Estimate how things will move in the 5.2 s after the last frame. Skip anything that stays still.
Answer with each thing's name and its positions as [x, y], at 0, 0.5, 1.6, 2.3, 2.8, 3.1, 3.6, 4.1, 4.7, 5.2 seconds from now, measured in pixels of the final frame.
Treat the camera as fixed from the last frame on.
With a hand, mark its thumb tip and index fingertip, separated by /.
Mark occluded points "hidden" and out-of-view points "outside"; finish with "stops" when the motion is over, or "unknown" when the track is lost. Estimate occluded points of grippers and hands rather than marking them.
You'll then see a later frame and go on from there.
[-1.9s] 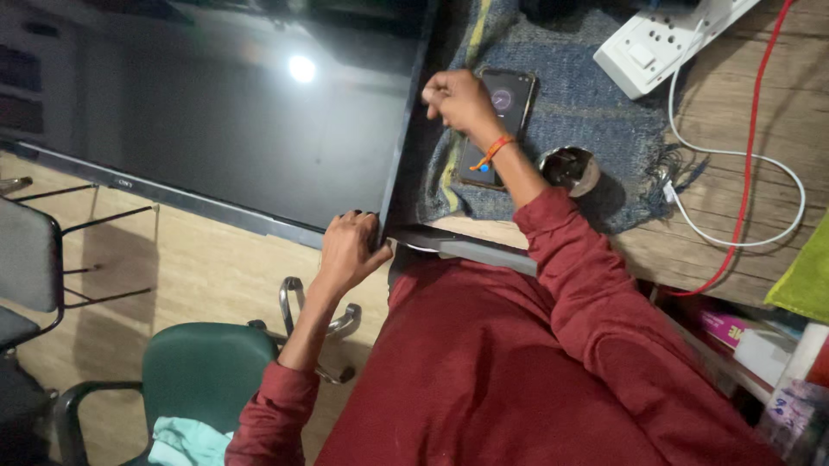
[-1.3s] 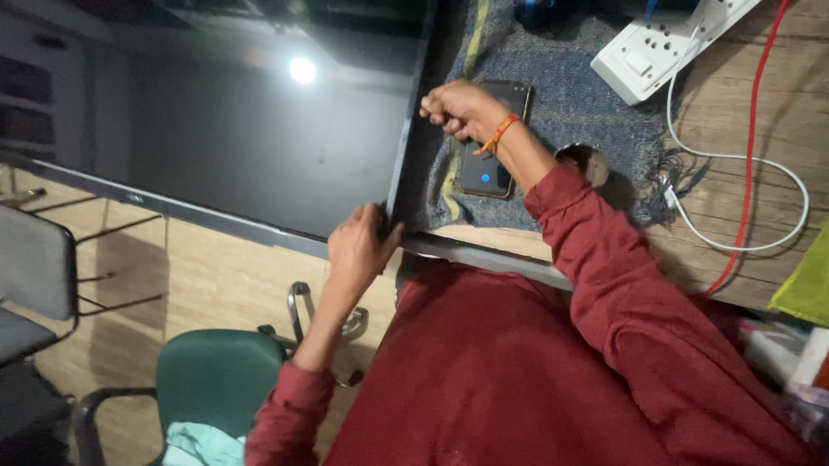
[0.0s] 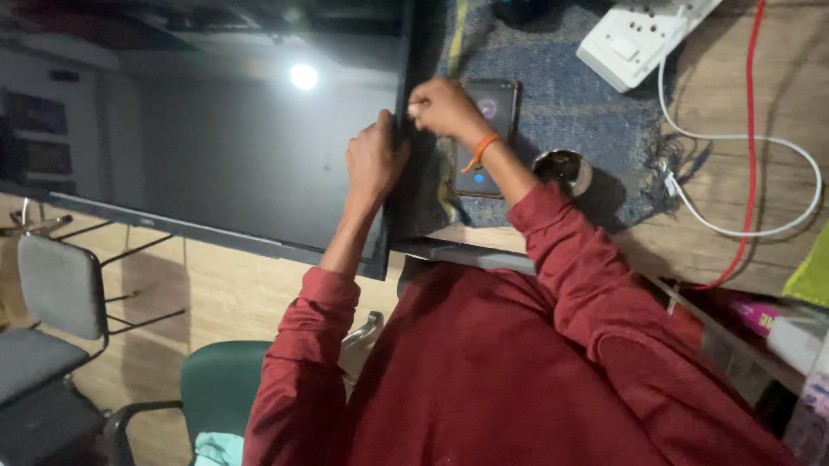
black flat-screen TV: [201, 110] [184, 110] [191, 93] [210, 87] [192, 115] [195, 121] [198, 128] [208, 118] stops
blue and black cordless drill: [544, 6] [544, 6] [544, 6] [544, 6] [544, 6] [560, 22] outside outside stops
left hand: [406, 139]/[389, 129] [409, 140]/[390, 133] [411, 148]/[393, 132] [424, 110]/[397, 99] [413, 109]/[393, 99] [419, 117]/[400, 104] [417, 121]/[402, 107] [413, 109]/[393, 98] [413, 119]/[392, 109] [412, 119]/[392, 107]
right hand: [411, 115]/[409, 114] [431, 102]/[425, 100] [423, 42]/[420, 47] [444, 24]/[438, 17] [451, 40]/outside [550, 29]/outside outside [430, 1]/[436, 2] [420, 29]/[422, 31] [420, 5]/[420, 10]

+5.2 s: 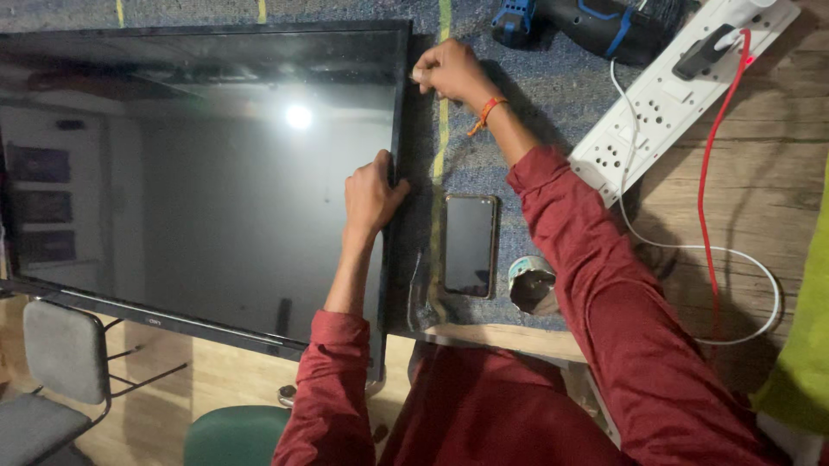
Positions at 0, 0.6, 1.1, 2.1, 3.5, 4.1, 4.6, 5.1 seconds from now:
black flat-screen TV: [201, 185] [201, 196] [204, 193] [195, 205] [203, 214] [222, 219] [216, 208] [209, 213]
left hand: [405, 182]/[386, 170] [408, 183]/[388, 174] [408, 185]/[390, 176] [409, 193]/[389, 185] [411, 156]/[393, 167] [340, 40]/[343, 24] [349, 53]/[352, 29] [341, 65]/[355, 43]
right hand: [414, 73]/[414, 77] [420, 72]/[418, 77] [422, 72]/[421, 77] [419, 50]/[421, 57] [398, 5]/outside [413, 26]/outside [356, 42]/[355, 16] [349, 50]/[355, 39]

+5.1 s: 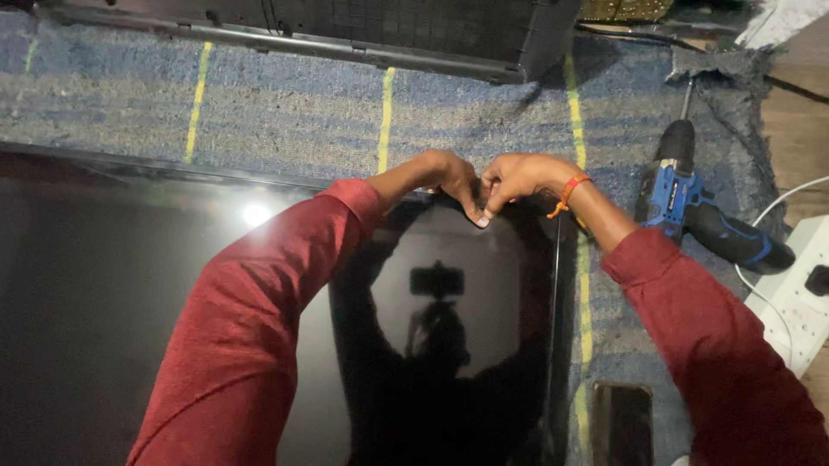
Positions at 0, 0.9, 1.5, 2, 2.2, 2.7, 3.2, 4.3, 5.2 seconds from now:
left hand: [479, 229]/[472, 209] [486, 224]/[466, 216] [494, 222]/[489, 219] [420, 223]/[408, 206] [407, 218]/[401, 205] [396, 218]/[397, 197] [347, 203]/[352, 189] [291, 195]/[303, 182] [242, 193]/[252, 183]
right hand: [491, 218]/[491, 209] [496, 211]/[495, 206] [491, 208]/[488, 203] [451, 215]/[451, 200] [419, 211]/[421, 200] [415, 210]/[414, 195] [364, 199]/[366, 187] [308, 191]/[312, 182] [260, 186]/[266, 179]

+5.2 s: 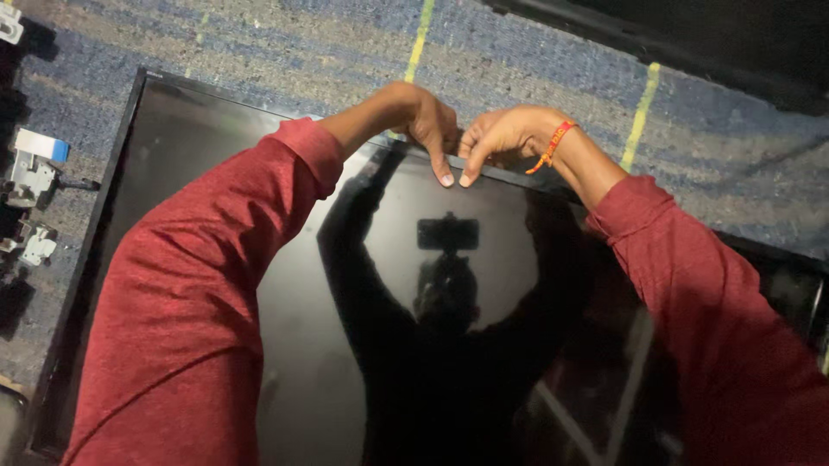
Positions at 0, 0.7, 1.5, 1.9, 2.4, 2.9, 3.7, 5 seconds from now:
black flat-screen TV: [434, 362] [441, 352] [465, 331] [425, 351] [423, 282] [400, 312] [383, 320] [368, 313]
left hand: [446, 185]/[439, 163] [442, 176]/[427, 148] [400, 143]/[387, 113] [375, 155]/[378, 131] [369, 153]/[373, 139] [404, 156]/[408, 144] [317, 135]/[340, 125] [317, 135]/[329, 125]
right hand: [467, 180]/[470, 170] [465, 176]/[469, 160] [421, 154]/[424, 134] [391, 157]/[398, 140] [428, 155]/[437, 143] [392, 150]/[396, 145] [327, 128]/[329, 119] [329, 128]/[338, 117]

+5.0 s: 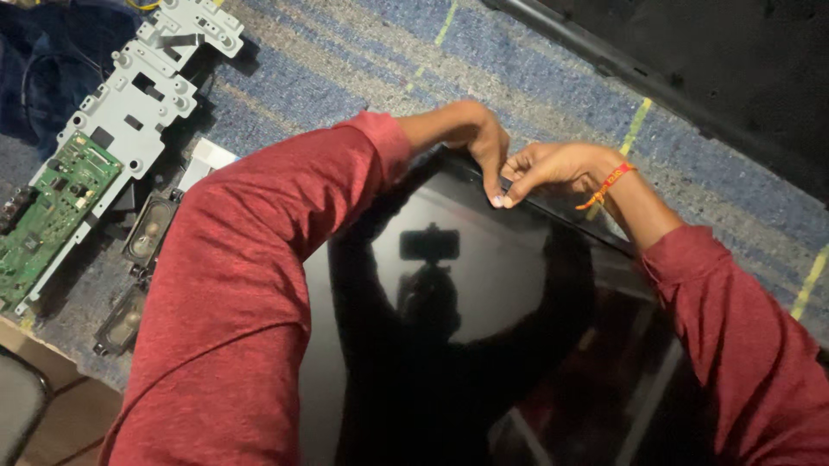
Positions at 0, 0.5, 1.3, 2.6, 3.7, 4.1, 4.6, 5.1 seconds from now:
black flat-screen TV: [531, 421] [562, 431] [545, 400] [534, 389] [538, 389] [547, 403] outside outside
left hand: [490, 205]/[483, 186] [480, 208]/[475, 198] [417, 161]/[412, 142] [416, 166]/[415, 141] [424, 165]/[425, 147] [430, 165]/[421, 133] [292, 335]/[256, 305] [252, 344]/[238, 347]
right hand: [505, 202]/[515, 191] [493, 201]/[502, 186] [435, 160]/[435, 149] [436, 153]/[447, 152] [440, 153]/[448, 148] [444, 152]/[446, 141] outside outside

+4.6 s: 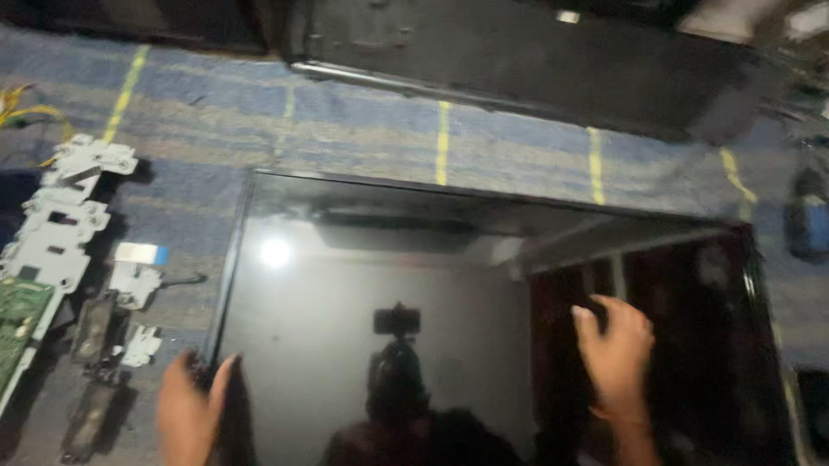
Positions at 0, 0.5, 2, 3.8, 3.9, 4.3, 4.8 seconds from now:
black flat-screen TV: [492, 362] [494, 371] [495, 385] [552, 374] [532, 372] [558, 399] outside
small yellow and black screwdriver: hidden [798, 246] hidden hidden hidden [376, 333] [294, 453]
left hand: [228, 359]/[189, 352] [197, 395]/[186, 410] [178, 423]/[160, 423] outside outside [259, 457]/[243, 465] [278, 460]/[258, 456]
right hand: [580, 311]/[599, 298] outside outside unknown

